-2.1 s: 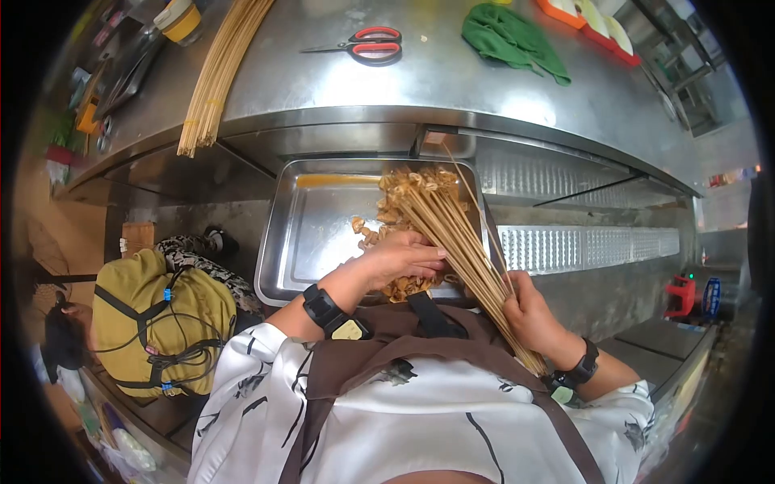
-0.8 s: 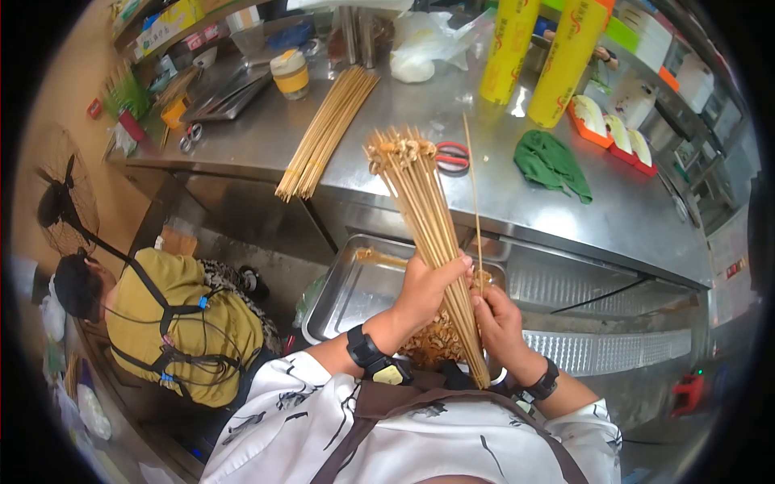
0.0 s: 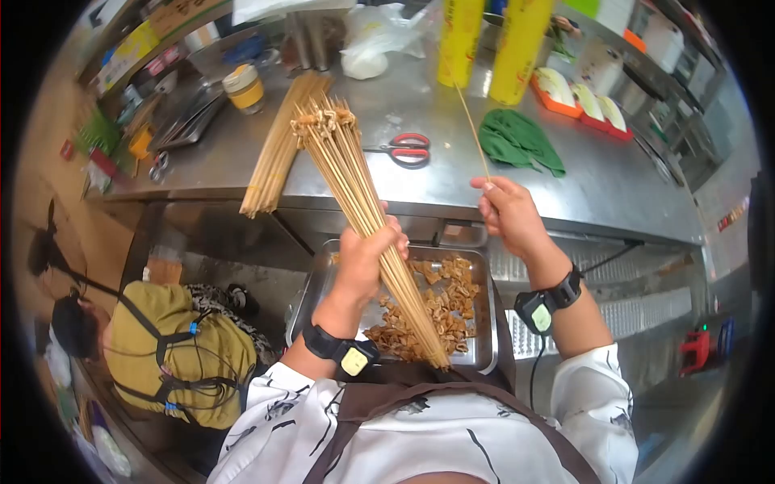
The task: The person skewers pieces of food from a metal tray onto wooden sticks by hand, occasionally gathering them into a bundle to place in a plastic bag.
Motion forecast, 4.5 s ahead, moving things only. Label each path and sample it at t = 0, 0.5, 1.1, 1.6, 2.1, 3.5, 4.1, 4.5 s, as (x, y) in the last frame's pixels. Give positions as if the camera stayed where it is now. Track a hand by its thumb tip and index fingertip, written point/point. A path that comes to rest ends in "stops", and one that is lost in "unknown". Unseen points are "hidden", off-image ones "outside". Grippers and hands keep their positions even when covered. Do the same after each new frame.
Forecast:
bundle of food-tipped skewers: (373, 224) (374, 215) (388, 179) (376, 182) (433, 233) (398, 298) (477, 314) (477, 314)
single wooden skewer: (473, 133) (436, 161) (432, 155) stops
metal tray of food pieces: (397, 309) (397, 309) (397, 309) (397, 309) (397, 309) (400, 312) (424, 314) (428, 306)
white plastic bag with yellow print: hidden hidden hidden hidden hidden hidden (410, 378) (386, 393)
left hand: (401, 232)/(391, 209) (408, 263)/(413, 236) (425, 260)/(421, 247) (423, 271)/(414, 245) (337, 294)/(314, 273) (339, 330)/(327, 313) (335, 315)/(336, 314) (335, 318)/(336, 315)
right hand: (488, 182)/(474, 184) (442, 145)/(447, 130) (454, 224)/(451, 204) (388, 259)/(389, 230) (450, 272)/(451, 255) (448, 324)/(439, 289) (428, 390)/(434, 379) (414, 409)/(396, 392)

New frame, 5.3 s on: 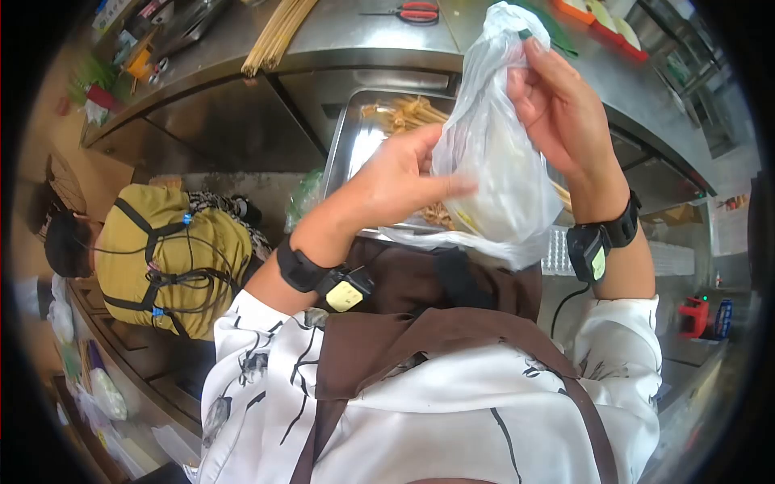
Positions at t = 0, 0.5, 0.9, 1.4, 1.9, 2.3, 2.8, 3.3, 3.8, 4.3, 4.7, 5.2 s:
bundle of food-tipped skewers: (436, 121) (436, 121) (436, 121) (436, 121) (436, 121) (436, 121) (473, 115) (470, 10) (412, 14) (440, 1) (414, 10) (416, 21)
white plastic bag with yellow print: (496, 151) (437, 51) (412, 64) (426, 41) (421, 9) outside outside outside outside outside outside outside
left hand: (472, 179)/(474, 135) (353, 51)/(369, 46) (326, 45)/(337, 46) (295, 80)/(294, 72) (350, 71)/(342, 15) (302, 3)/(317, 5) (321, 3)/(312, 6) outside outside outside outside outside
right hand: (545, 45)/(515, 57) (502, 65)/(490, 54) (539, 28)/(531, 29) outside outside (472, 61)/(484, 24) (502, 158)/(493, 114) (477, 87)/(466, 59) (431, 81)/(422, 53) (426, 54)/(429, 22) (427, 75)/(435, 31) (437, 79)/(428, 26)

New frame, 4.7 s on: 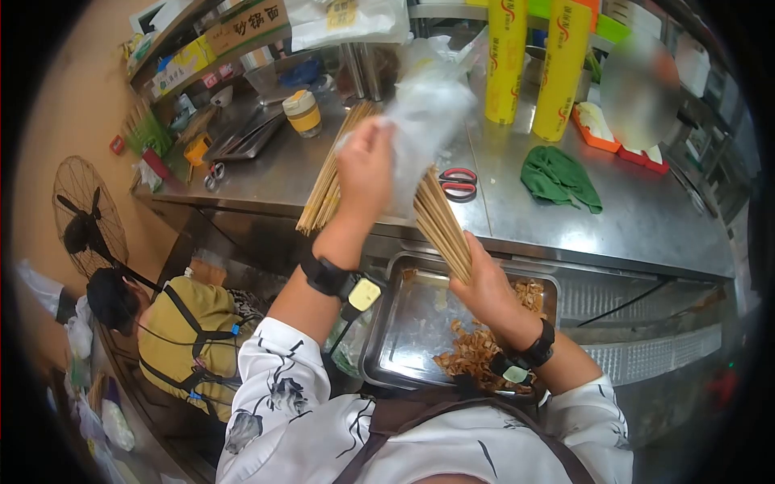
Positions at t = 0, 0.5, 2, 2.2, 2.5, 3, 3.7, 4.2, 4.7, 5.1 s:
bundle of food-tipped skewers: (451, 242) (450, 259) (480, 236) (476, 245) (465, 265) (440, 278) (416, 310) (417, 315) (429, 308) (432, 330)
white plastic bag with yellow print: (418, 133) (375, 157) (453, 123) (478, 146) (470, 170) (481, 224) (422, 244) (430, 250) (444, 245) (439, 253)
left hand: (399, 139)/(398, 124) (365, 116)/(378, 115) (354, 187)/(364, 189) (424, 271)/(429, 265) (386, 192)/(355, 165) (450, 258)/(463, 240) (413, 290)/(433, 283) (406, 300)/(456, 303) (417, 326)/(418, 327) (407, 334)/(412, 336)
right hand: (458, 277)/(469, 231) (466, 280)/(462, 235) (499, 248)/(463, 222) (483, 219)/(468, 211) (458, 256)/(450, 258) (443, 294)/(443, 280) (454, 303)/(436, 290) (474, 327)/(452, 336) (511, 301)/(508, 331) (490, 313)/(484, 328)

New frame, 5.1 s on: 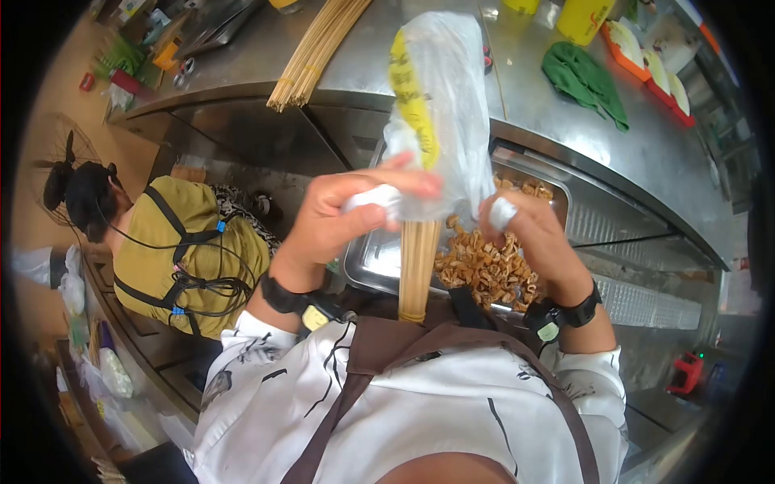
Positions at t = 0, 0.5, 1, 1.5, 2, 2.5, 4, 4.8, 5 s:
bundle of food-tipped skewers: (423, 224) (419, 257) (392, 260) (407, 250) (376, 261) (362, 200) (443, 189) (440, 175) (452, 163)
white plastic bag with yellow print: (438, 121) (423, 105) (324, 174) (338, 159) (285, 164) (322, 117) (510, 74) (509, 59) (519, 73)
left hand: (386, 227)/(395, 230) (461, 223)/(485, 197) (451, 215)/(452, 204) (456, 189)/(454, 186) (411, 197)/(405, 186) (388, 179)/(399, 165) (450, 195)/(454, 186) (452, 160)/(444, 153) (434, 182)/(420, 176)
right hand: (499, 211)/(488, 229) (490, 228)/(454, 192) (475, 236)/(471, 224) (455, 178)/(445, 159) (444, 150)/(441, 130) (480, 151)/(467, 146) (482, 183)/(474, 175) (470, 160)/(470, 152) (489, 160)/(484, 143)

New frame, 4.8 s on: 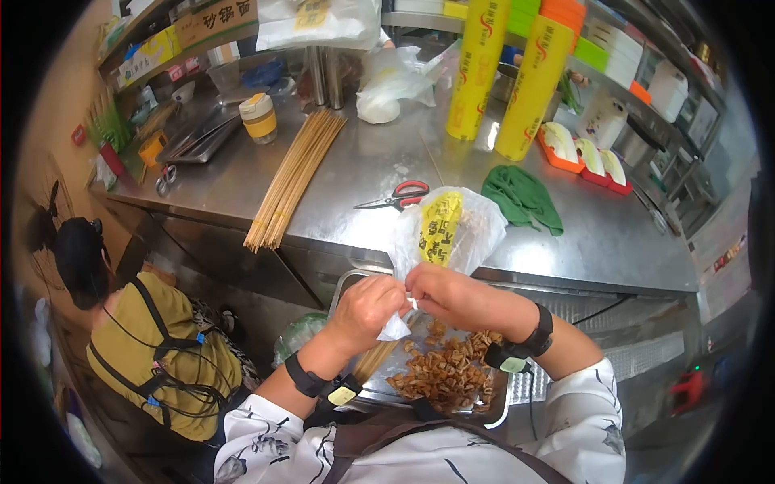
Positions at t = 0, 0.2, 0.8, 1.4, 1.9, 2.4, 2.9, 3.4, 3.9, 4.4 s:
bundle of food-tipped skewers: (397, 324) (407, 312) (432, 264) (457, 175) (492, 213) stops
white plastic bag with yellow print: (446, 236) (454, 243) (454, 189) (401, 149) (465, 222) stops
bundle of bare wooden skewers: (299, 178) (299, 178) (299, 178) (299, 178) (300, 172) (322, 222) (453, 279) (481, 357) (460, 364) (459, 361)
left hand: (406, 307)/(399, 304) (393, 324)/(381, 322) (411, 331)/(407, 315) (364, 253)/(370, 244) (289, 236)/(276, 221) (315, 275)/(332, 268) (416, 338)/(416, 308) (468, 312)/(473, 325) (440, 329)/(443, 309) (419, 323)/(424, 315)
right hand: (421, 306)/(420, 300) (437, 302)/(431, 289) (452, 269)/(449, 248) (515, 225)/(518, 208) (471, 262)/(472, 235) (456, 289)/(451, 276) (438, 308)/(431, 294) (474, 352)/(459, 356) (418, 367)/(416, 368) (409, 378)/(408, 377)

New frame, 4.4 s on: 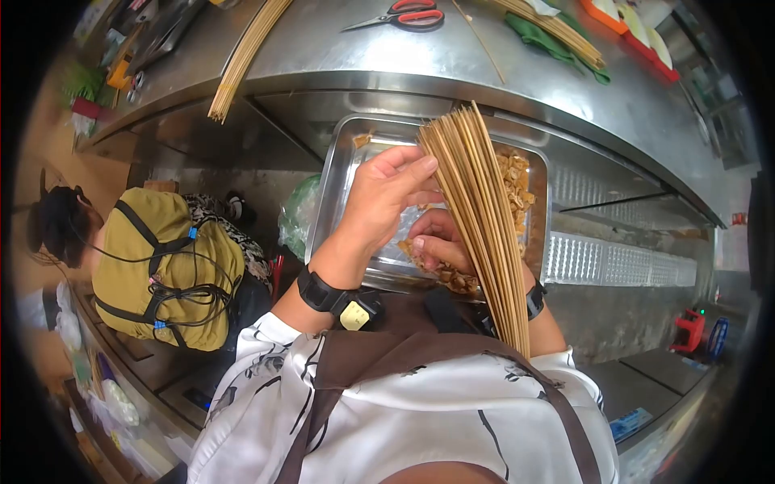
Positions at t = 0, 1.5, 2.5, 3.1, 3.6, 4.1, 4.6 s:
bundle of bare wooden skewers: (487, 224) (444, 239) (369, 224) (394, 202) (404, 209) (399, 215) (407, 209)
single wooden skewer: hidden hidden (697, 161) (574, 248) (562, 250) (524, 238) (452, 210)
left hand: (430, 163)/(437, 152) (465, 222)/(474, 197) (319, 139)/(320, 150) (368, 107)/(369, 121) (381, 115)/(375, 131) (370, 125)/(364, 144) (382, 131)/(381, 148)
right hand: (420, 245)/(419, 243) (464, 204)/(474, 198) (701, 161)/(697, 136) (551, 265)/(538, 263) (540, 266)/(528, 264) (514, 254)/(507, 261) (467, 301)/(475, 306)

